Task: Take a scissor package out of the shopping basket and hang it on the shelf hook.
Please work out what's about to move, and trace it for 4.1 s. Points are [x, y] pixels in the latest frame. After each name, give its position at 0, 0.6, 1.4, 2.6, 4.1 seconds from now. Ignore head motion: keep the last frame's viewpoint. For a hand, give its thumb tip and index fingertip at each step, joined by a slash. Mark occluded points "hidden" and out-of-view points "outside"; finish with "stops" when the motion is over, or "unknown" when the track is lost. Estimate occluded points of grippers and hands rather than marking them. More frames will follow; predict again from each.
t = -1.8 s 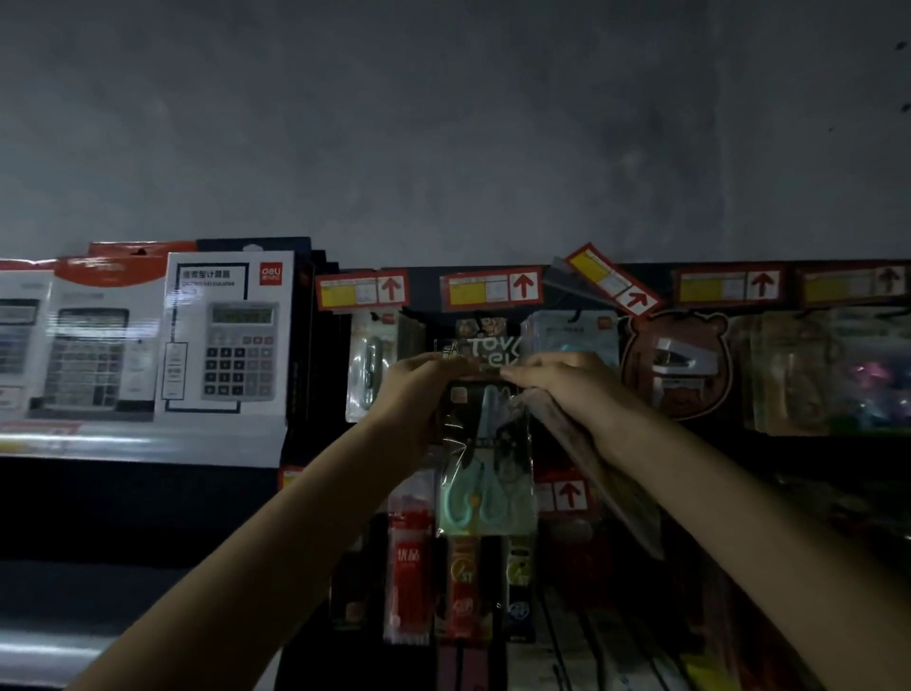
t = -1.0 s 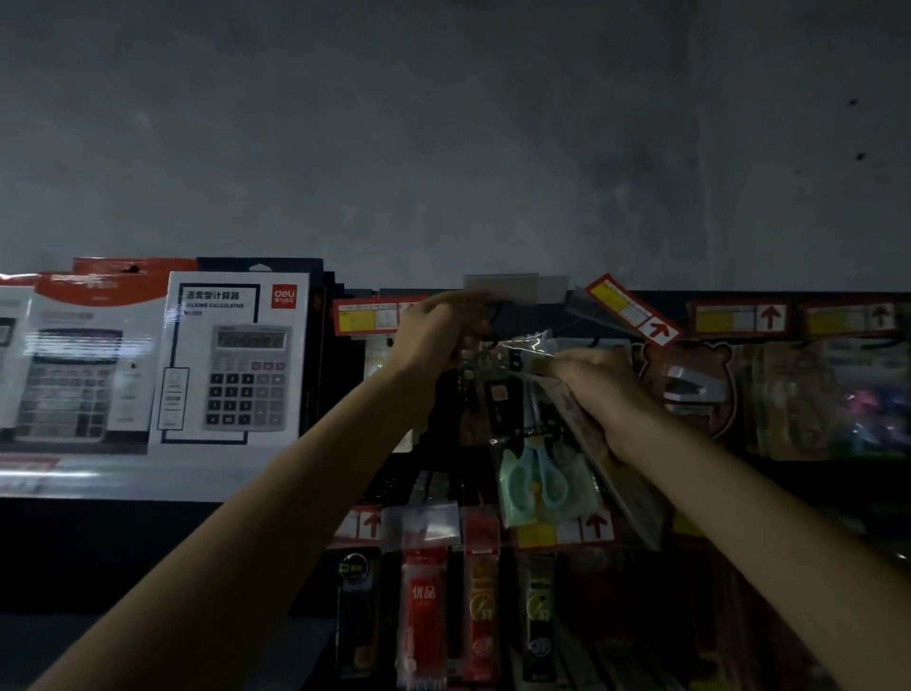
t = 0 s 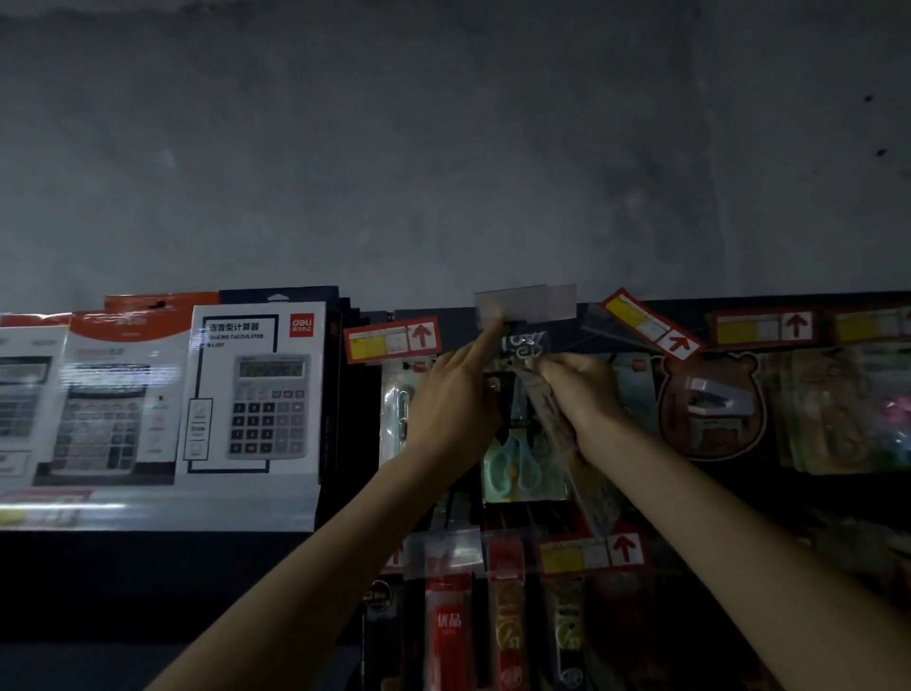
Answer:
green scissors package: [522, 427] [525, 434] [516, 435] [512, 417] [505, 405]
purple scissors package: [574, 456] [574, 455] [610, 488] [616, 538] [699, 563]
red and yellow price tag holder: [525, 303] [529, 327] [528, 335] stops
left hand: [484, 388]/[499, 304] [484, 402]/[497, 322] [491, 431]/[493, 442] [528, 482]/[533, 425] [519, 451]/[515, 428]
right hand: [529, 359]/[524, 370] [532, 367]/[535, 374] [533, 403]/[538, 428] [537, 445]/[540, 422] [609, 446]/[609, 478]

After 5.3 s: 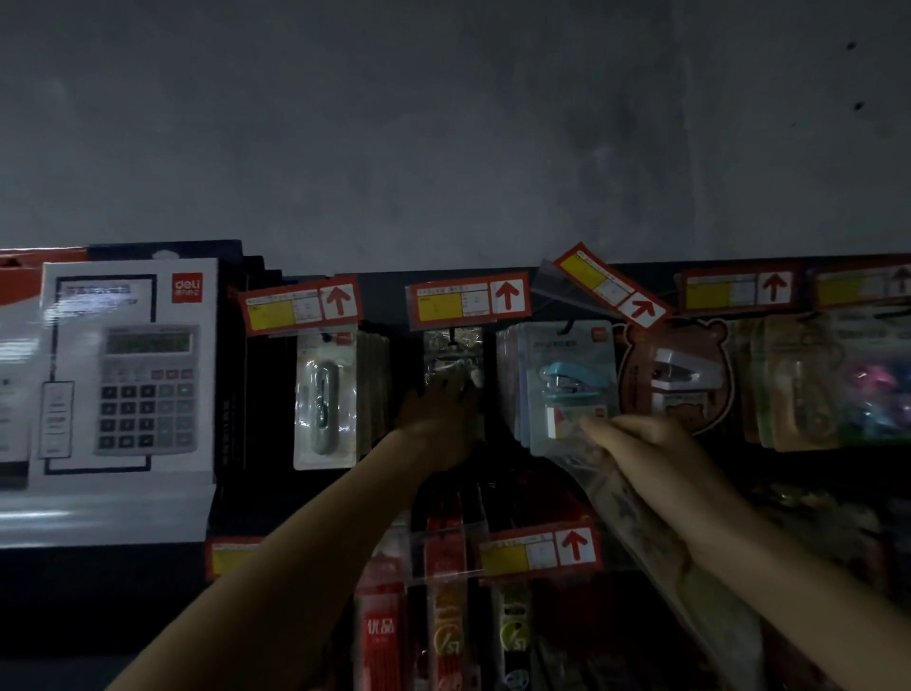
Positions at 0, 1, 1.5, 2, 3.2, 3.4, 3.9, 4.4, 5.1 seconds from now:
purple scissors package: [669, 556] [467, 485] [479, 460] [437, 475] [493, 438] [476, 421] [472, 407] [470, 416] [456, 419]
red and yellow price tag holder: [468, 299] [468, 299] [468, 299] [468, 299] [469, 261] [467, 262] [468, 262] [475, 286] [475, 297]
left hand: [483, 439]/[483, 385] [422, 418]/[434, 433] [423, 402]/[413, 401] [414, 403]/[453, 403] [415, 301]/[436, 268] [417, 311]/[436, 271] [414, 320]/[435, 265] [416, 348]/[436, 299] [430, 426]/[423, 413]
right hand: [577, 414]/[571, 459] [491, 345]/[476, 386] [481, 386]/[484, 383] [466, 419]/[458, 388] [489, 342]/[483, 362] [474, 331]/[466, 351] [472, 325]/[475, 351] [471, 333]/[468, 349] [466, 418]/[499, 360]

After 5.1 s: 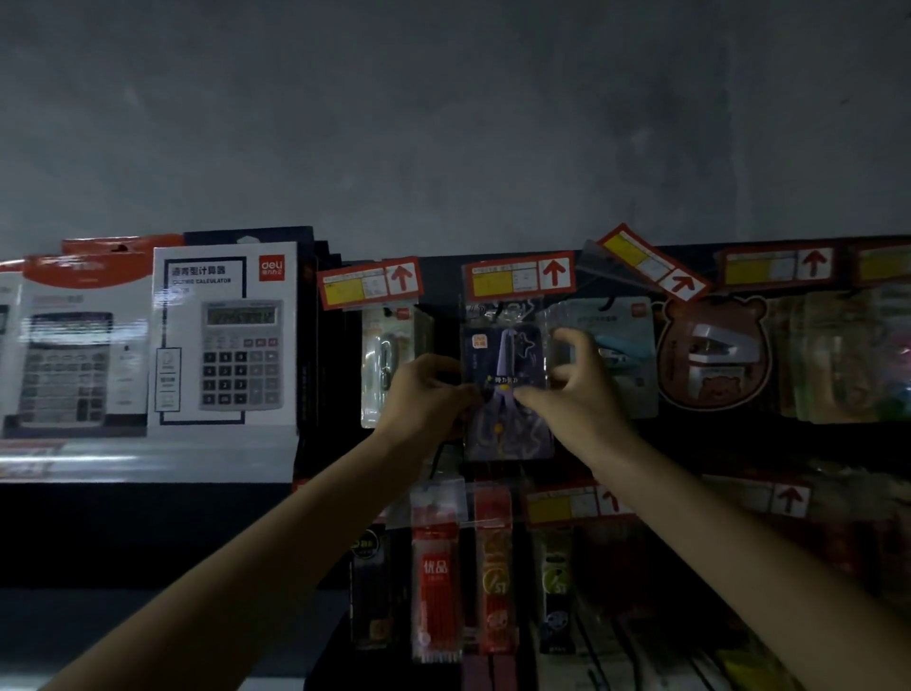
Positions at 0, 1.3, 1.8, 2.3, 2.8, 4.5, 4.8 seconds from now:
purple scissors package: [505, 385] hidden [496, 358] [496, 361] [495, 351] [498, 363] hidden

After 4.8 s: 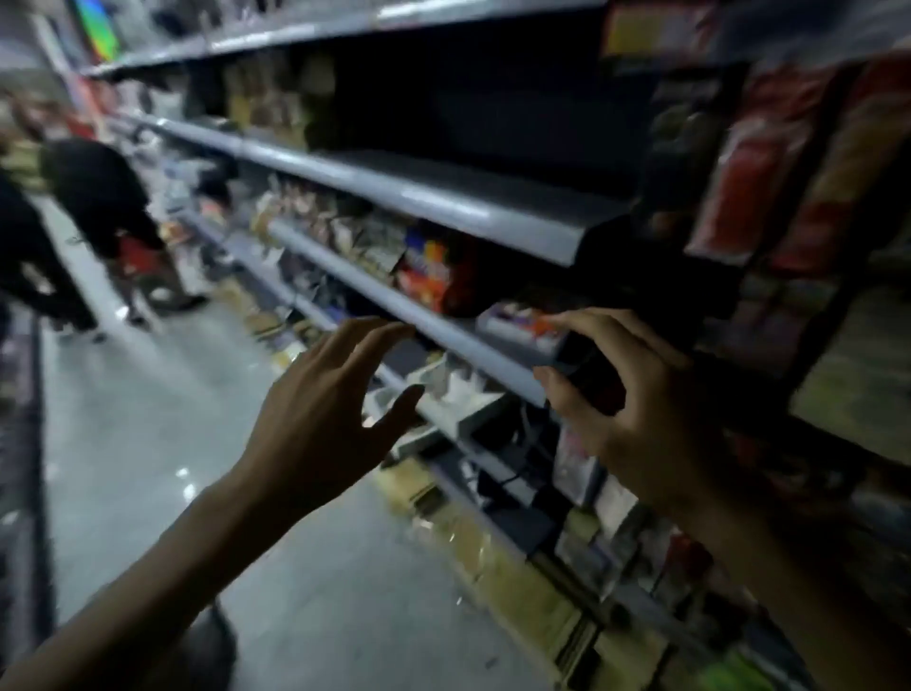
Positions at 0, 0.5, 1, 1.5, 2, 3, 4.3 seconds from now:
green scissors package: hidden hidden hidden hidden hidden outside [166, 651]
left hand: [424, 390]/[417, 329] [215, 599]/[198, 568] outside outside outside outside [147, 679]/[149, 681]
right hand: [545, 365]/[549, 325] [330, 533]/[324, 504] [211, 591]/[194, 579] [195, 679]/[174, 684] outside outside [205, 659]/[182, 652]

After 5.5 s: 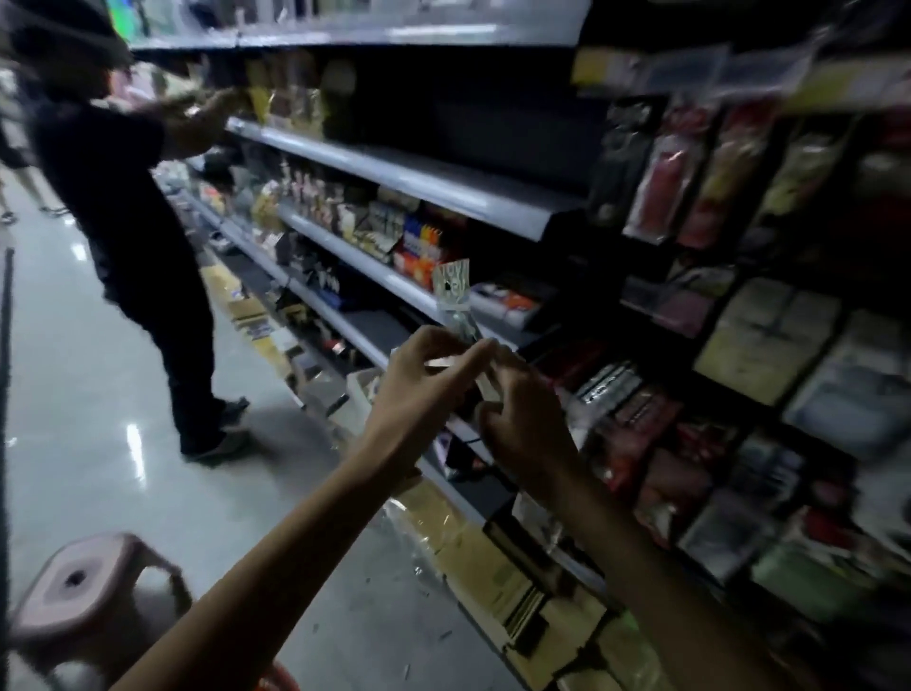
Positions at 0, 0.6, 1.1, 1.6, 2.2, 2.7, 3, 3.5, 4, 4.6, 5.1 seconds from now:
green scissors package: [470, 335] [858, 198] [833, 49] outside outside outside outside outside outside outside outside
left hand: [492, 341]/[475, 353] [828, 141]/[824, 135] outside outside outside outside outside outside outside outside outside
right hand: [483, 405]/[467, 348] [813, 258]/[826, 216] outside outside outside outside outside outside outside outside [818, 2]/outside

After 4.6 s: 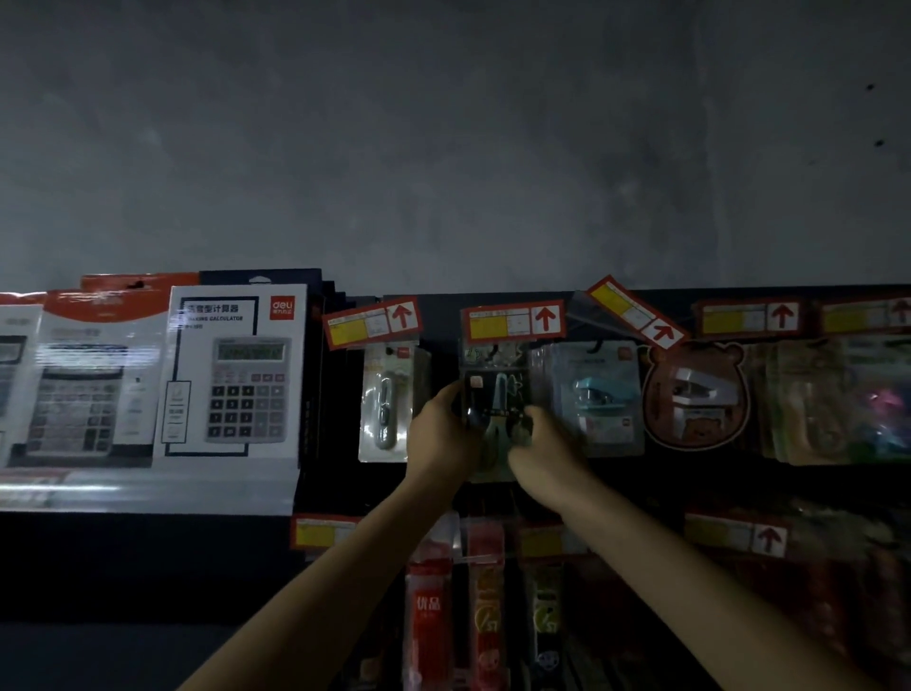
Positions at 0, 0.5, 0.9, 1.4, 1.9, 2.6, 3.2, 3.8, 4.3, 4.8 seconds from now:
green scissors package: [495, 413] [490, 399] [491, 396] [488, 399] [470, 438] hidden hidden hidden hidden hidden
left hand: [478, 418]/[467, 375] [487, 428]/[483, 416] [486, 426]/[478, 405] [481, 427]/[477, 417] [414, 547]/[417, 492] unknown
right hand: [515, 451]/[523, 400] [484, 446]/[488, 435] [497, 450]/[501, 445] [489, 455]/[494, 450] [448, 568]/[468, 475] unknown

